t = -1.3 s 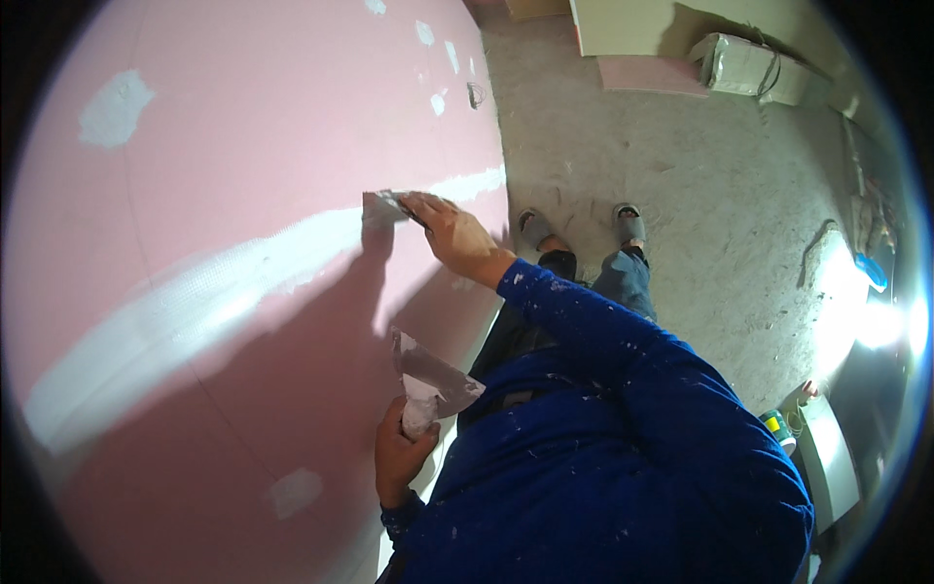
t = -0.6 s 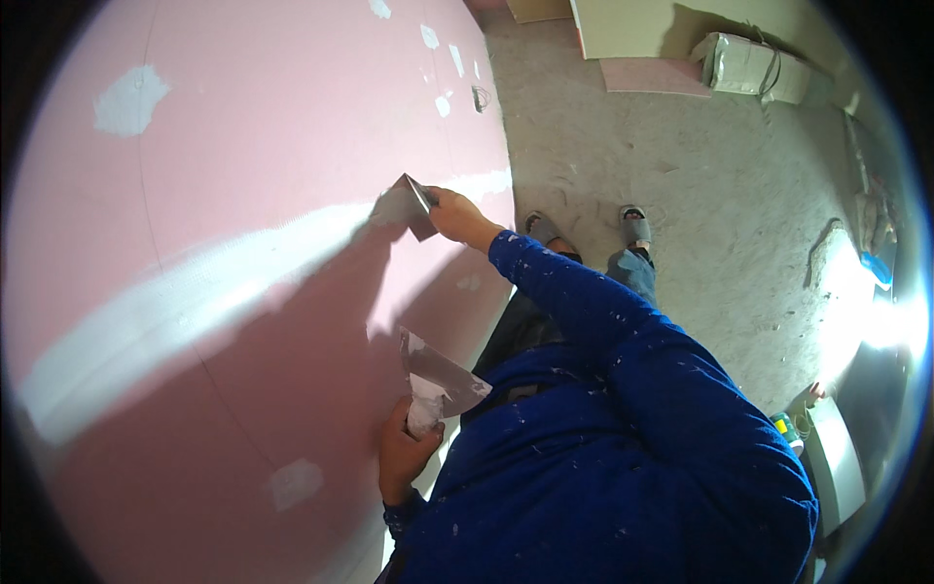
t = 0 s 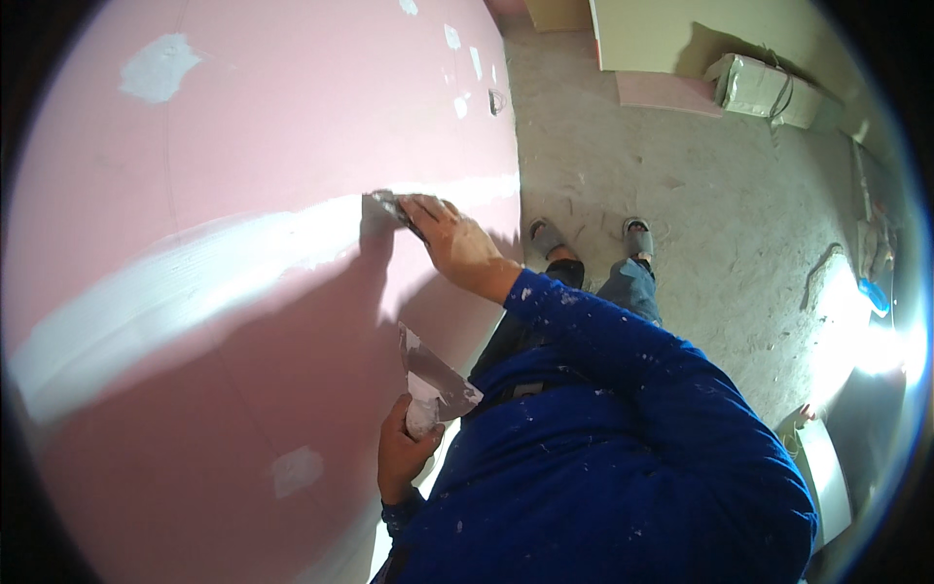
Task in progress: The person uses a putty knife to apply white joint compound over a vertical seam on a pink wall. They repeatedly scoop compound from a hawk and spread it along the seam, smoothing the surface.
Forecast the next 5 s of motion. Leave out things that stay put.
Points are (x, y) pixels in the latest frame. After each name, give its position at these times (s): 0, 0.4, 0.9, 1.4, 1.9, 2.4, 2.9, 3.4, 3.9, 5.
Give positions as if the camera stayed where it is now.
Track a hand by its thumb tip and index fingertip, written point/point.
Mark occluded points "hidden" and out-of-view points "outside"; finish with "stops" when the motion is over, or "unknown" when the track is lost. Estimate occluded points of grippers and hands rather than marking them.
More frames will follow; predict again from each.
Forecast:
wide putty knife with compound-covered handle: (430, 383) (436, 387) (436, 380) (437, 382) (441, 379) (454, 375) (457, 374) (455, 359) (462, 351) (435, 381)
rectangular scraper with black grip: (398, 212) (397, 253) (401, 212) (378, 204) (420, 229) (320, 223) (313, 214) (406, 213) (316, 224) (565, 297)
left hand: (441, 428)/(428, 403) (444, 432)/(432, 407) (443, 426)/(433, 404) (445, 425)/(436, 401) (444, 424)/(434, 395) (455, 422)/(444, 390) (455, 421)/(444, 389) (455, 407)/(442, 375) (471, 406)/(453, 373) (453, 439)/(419, 389)
right hand: (428, 233)/(405, 199) (416, 280)/(392, 240) (407, 216)/(404, 208) (409, 227)/(390, 188) (436, 253)/(426, 219) (331, 239)/(331, 222) (351, 236)/(331, 189) (408, 227)/(406, 203) (304, 224)/(307, 219) (604, 292)/(519, 297)

